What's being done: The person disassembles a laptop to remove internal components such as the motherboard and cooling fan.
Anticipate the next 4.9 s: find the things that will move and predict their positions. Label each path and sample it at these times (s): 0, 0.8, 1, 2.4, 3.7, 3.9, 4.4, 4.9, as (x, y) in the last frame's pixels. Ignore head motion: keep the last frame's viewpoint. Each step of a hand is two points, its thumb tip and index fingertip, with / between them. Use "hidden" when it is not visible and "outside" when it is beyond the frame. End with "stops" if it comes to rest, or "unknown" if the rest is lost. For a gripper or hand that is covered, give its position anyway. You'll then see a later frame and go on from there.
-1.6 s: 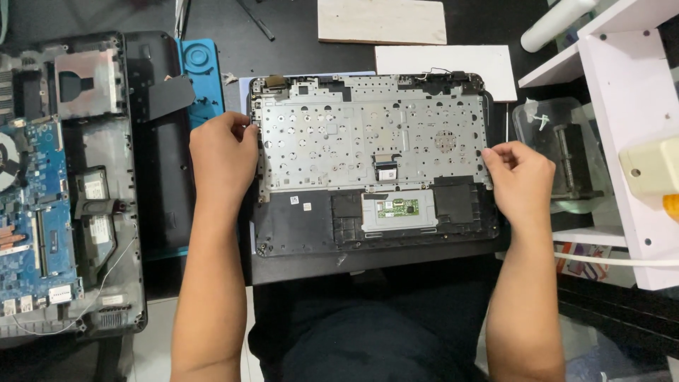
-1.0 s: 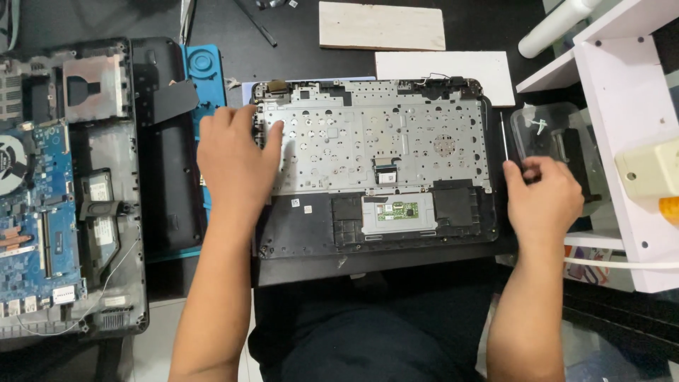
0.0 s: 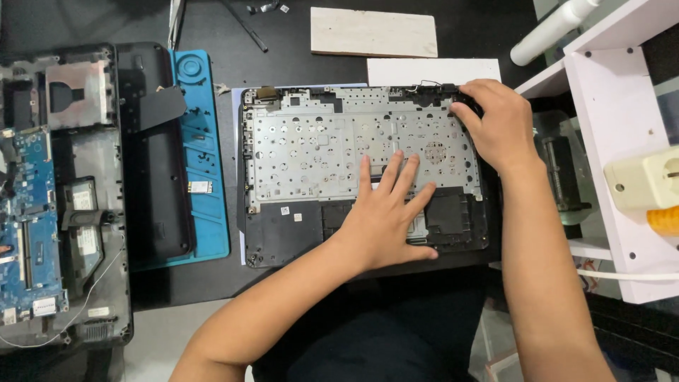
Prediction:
laptop palmrest with metal keyboard plate: (363, 175) (358, 179) (359, 181) (366, 164) (367, 134) (371, 136) (369, 164) (361, 173)
left hand: (436, 253)/(430, 184) (344, 271)/(343, 253) (347, 271)/(345, 251) (374, 285)/(354, 235) (371, 284)/(359, 231) (368, 288)/(360, 232) (366, 283)/(357, 238) (331, 299)/(331, 291)
right hand: (454, 108)/(465, 89) (370, 270)/(370, 241) (388, 257)/(372, 227) (410, 239)/(383, 197) (426, 182)/(403, 146) (427, 190)/(402, 152) (409, 236)/(383, 203) (386, 257)/(381, 222)

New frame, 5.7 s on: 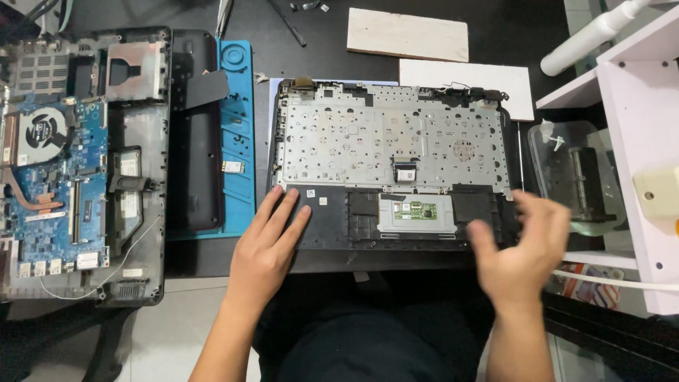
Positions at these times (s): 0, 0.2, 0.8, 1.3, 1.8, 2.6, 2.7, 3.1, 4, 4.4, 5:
laptop palmrest with metal keyboard plate: (393, 164) (391, 163) (399, 155) (401, 149) (402, 146) (400, 150) (399, 157) (397, 162) (397, 152) (404, 144) (413, 140)
left hand: (292, 229)/(306, 207) (291, 228)/(304, 206) (283, 218)/(302, 190) (277, 213)/(300, 182) (272, 216)/(295, 180) (270, 211)/(294, 187) (274, 219)/(299, 195) (289, 218)/(305, 199) (276, 211)/(301, 187) (265, 197)/(289, 175) (301, 198)/(316, 178)
right hand: (463, 223)/(504, 197) (509, 190)/(534, 179) (540, 181)/(530, 157) (539, 181)/(527, 155) (545, 181)/(532, 155) (546, 194)/(541, 154) (535, 201)/(532, 164) (527, 216)/(522, 184) (553, 223)/(531, 201) (548, 244)/(551, 200) (511, 208)/(565, 167)

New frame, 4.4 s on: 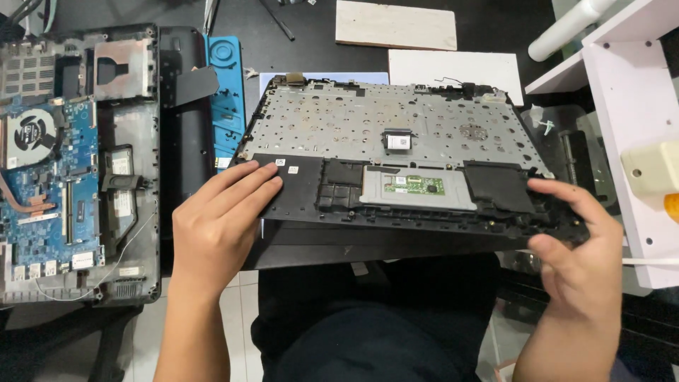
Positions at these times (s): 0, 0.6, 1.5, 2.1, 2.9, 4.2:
laptop palmrest with metal keyboard plate: (386, 141) (395, 137) (382, 142) (380, 148) (363, 163) (377, 151)
left hand: (252, 202)/(274, 179) (287, 201)/(301, 180) (315, 228)/(300, 196) (332, 224)/(313, 194) stops
right hand: (535, 231)/(536, 188) (496, 198)/(545, 155) (409, 194)/(395, 179) (396, 195)/(389, 184) (369, 219)/(364, 201) (400, 201)/(390, 186)

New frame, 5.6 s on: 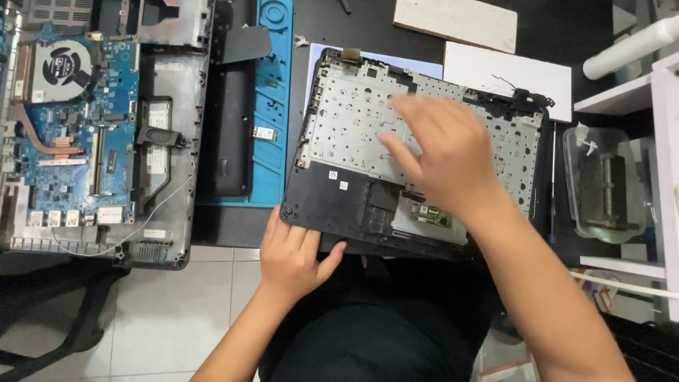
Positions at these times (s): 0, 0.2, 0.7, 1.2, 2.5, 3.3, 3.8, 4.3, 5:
laptop palmrest with metal keyboard plate: (414, 157) (419, 156) (417, 156) (417, 155) (417, 156) (420, 158) (419, 165) (421, 162) (417, 183)
left hand: (341, 243)/(323, 213) (344, 239)/(322, 213) (345, 239)/(323, 211) (343, 239)/(322, 213) (342, 239)/(322, 214) (356, 285)/(335, 240) (328, 237)/(349, 253) (333, 242)/(351, 254) (367, 241)/(371, 220)
right hand: (380, 139)/(395, 103) (350, 75)/(357, 51) (349, 70)/(353, 63) (350, 69)/(352, 60) (350, 67)/(349, 51) (366, 76)/(375, 65) (364, 101)/(367, 69) (416, 243)/(399, 203) (409, 254)/(395, 233)

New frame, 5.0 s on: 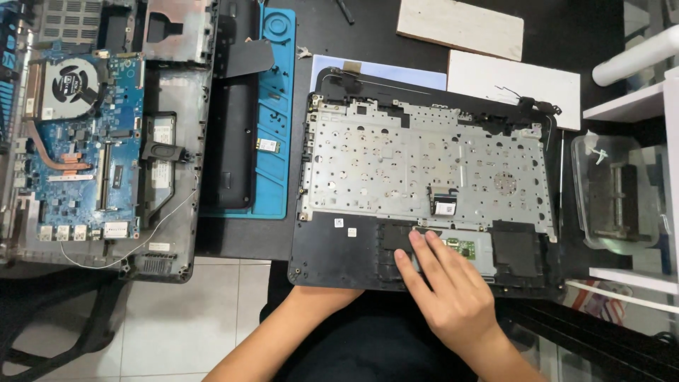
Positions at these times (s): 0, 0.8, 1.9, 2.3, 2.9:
laptop palmrest with metal keyboard plate: (426, 196) (430, 243) (433, 212) (189, 156) (69, 161)
left hand: (375, 253)/(378, 232) (285, 342)/(337, 290) (284, 299)/(301, 260) (156, 303)/(151, 258) (89, 272)/(91, 233)
right hand: (417, 270)/(403, 248) (425, 326)/(411, 306) (634, 300)/(591, 227) (520, 239)/(495, 234) (472, 265)/(491, 253)

